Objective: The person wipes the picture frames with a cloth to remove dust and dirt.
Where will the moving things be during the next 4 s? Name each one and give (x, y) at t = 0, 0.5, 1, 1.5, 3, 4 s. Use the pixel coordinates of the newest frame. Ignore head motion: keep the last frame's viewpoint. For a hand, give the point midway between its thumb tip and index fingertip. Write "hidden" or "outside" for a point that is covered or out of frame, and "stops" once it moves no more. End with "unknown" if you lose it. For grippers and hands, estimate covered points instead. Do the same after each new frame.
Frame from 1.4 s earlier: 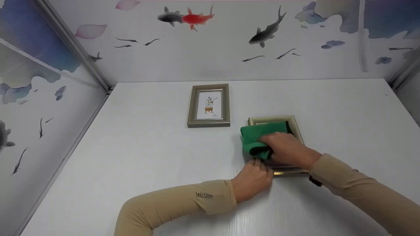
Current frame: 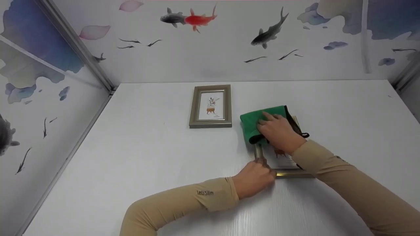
green cloth with black trim: (264, 123) (262, 115) (253, 134) (258, 115) (264, 113) hidden
right hand: (266, 131) (264, 122) (256, 143) (260, 125) (273, 115) unknown

